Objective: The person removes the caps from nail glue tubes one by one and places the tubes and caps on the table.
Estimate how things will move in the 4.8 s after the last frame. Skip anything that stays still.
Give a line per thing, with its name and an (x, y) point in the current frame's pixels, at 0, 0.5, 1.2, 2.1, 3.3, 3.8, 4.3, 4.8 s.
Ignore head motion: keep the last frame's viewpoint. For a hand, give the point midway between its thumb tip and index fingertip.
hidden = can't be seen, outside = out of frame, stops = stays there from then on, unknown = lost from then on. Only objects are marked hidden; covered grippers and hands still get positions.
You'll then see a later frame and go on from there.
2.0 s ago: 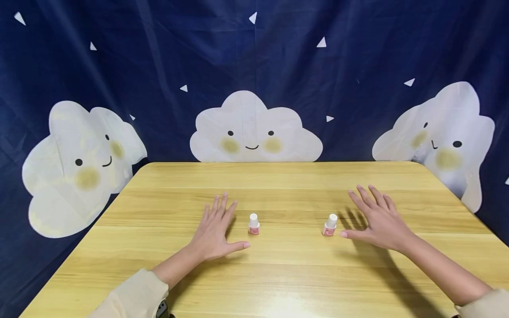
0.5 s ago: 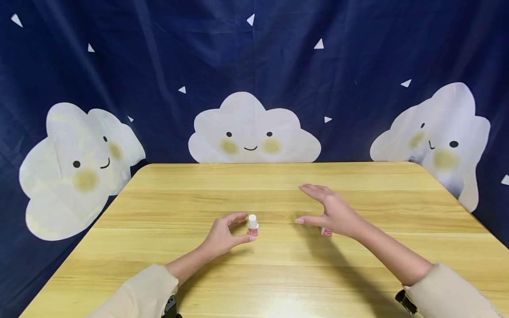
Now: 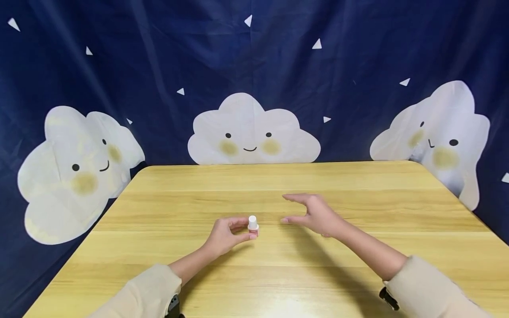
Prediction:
right hand: (281, 209) (267, 216) (255, 219) (246, 223) stops

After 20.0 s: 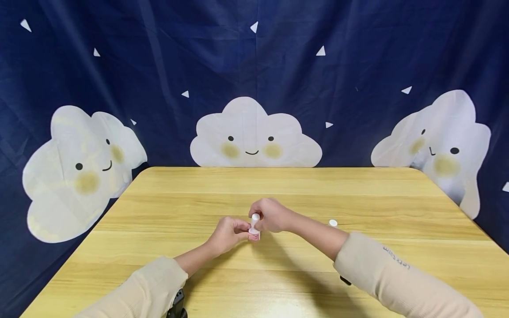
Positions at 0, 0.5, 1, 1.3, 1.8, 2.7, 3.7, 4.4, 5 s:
white glue cap with brush: (255, 218) (259, 220) (261, 220) (263, 220) (267, 221) (271, 226) (274, 227) (272, 232) (274, 233)
right hand: (253, 224) (262, 222) (263, 223) (266, 224) (270, 224) (269, 229) (271, 232) (269, 237) (271, 238)

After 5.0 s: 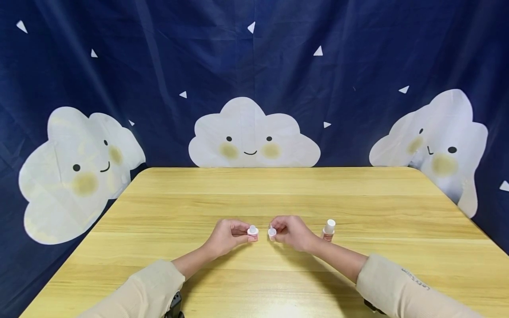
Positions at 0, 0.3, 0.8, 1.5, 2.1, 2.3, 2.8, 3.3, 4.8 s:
left hand: (253, 237) (254, 237) (254, 237) (250, 224) (257, 212) (261, 208) (275, 207) (288, 211) (327, 234)
right hand: (270, 238) (269, 238) (270, 238) (281, 223) (292, 215) (296, 213) (312, 213) (325, 214) (329, 224)

